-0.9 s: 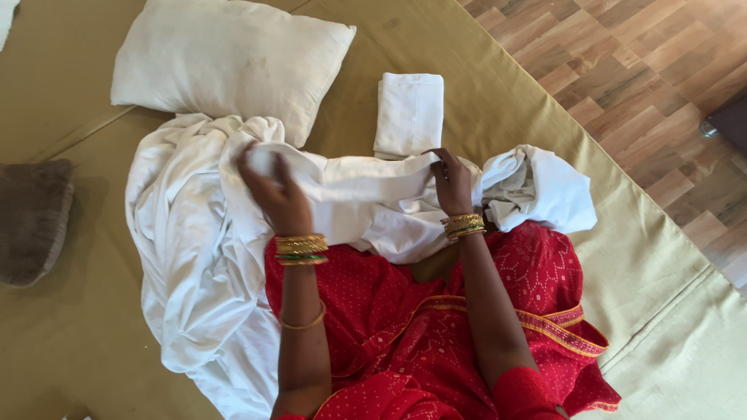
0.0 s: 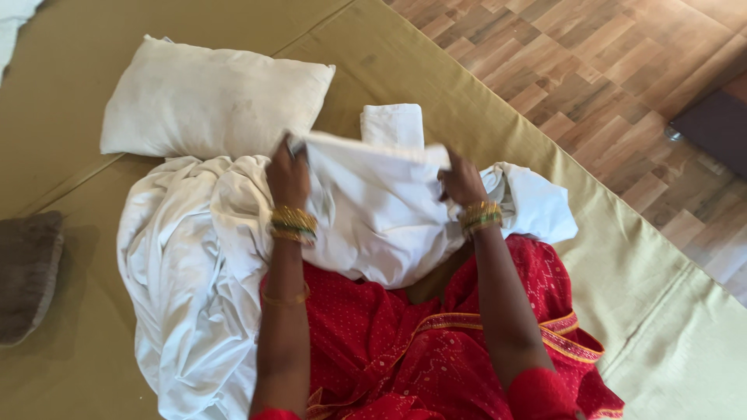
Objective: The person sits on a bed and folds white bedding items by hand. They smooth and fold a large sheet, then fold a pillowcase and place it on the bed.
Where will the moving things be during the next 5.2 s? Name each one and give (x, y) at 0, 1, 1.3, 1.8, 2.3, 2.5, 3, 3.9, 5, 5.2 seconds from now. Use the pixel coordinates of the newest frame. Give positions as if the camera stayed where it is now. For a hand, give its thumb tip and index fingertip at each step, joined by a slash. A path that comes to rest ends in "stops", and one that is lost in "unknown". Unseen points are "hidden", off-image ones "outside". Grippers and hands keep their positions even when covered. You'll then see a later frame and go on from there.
white pillowcase: (376, 208) (379, 168) (367, 167) (348, 161) (346, 160) (343, 158) (344, 154) (344, 184) (354, 6) (347, 37)
left hand: (300, 140)/(294, 134) (374, 261)/(376, 232) (370, 242)/(378, 227) (368, 220)/(365, 203) (377, 224)/(371, 196) (368, 216)/(361, 202) (362, 189)/(356, 190) (156, 134)/(173, 129) outside (239, 102)/(231, 93)
right hand: (439, 162)/(440, 150) (487, 193)/(498, 170) (430, 179)/(455, 159) (381, 216)/(379, 204) (381, 214)/(382, 206) (376, 220)/(375, 209) (382, 209)/(393, 181) (528, 136)/(523, 134) outside (519, 69)/(520, 49)

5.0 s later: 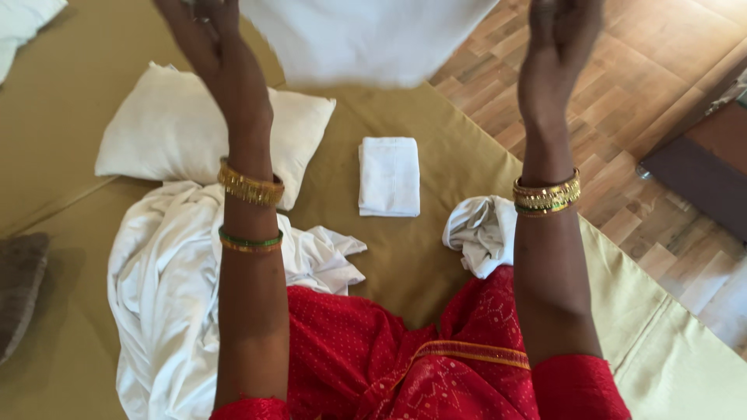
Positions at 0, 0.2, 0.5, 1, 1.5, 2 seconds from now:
white pillowcase: (364, 33) (356, 60) (385, 174) (385, 190) (377, 193) (381, 210)
left hand: (217, 3)/outside (249, 116)/(242, 108) (321, 241)/(320, 239) (368, 213)/(364, 200) (375, 224)/(360, 208) (330, 206)/(325, 231)
right hand: outside (513, 94)/(513, 76) (468, 226)/(466, 217) (394, 209)/(397, 193) (402, 199)/(416, 182) (423, 192)/(428, 194)

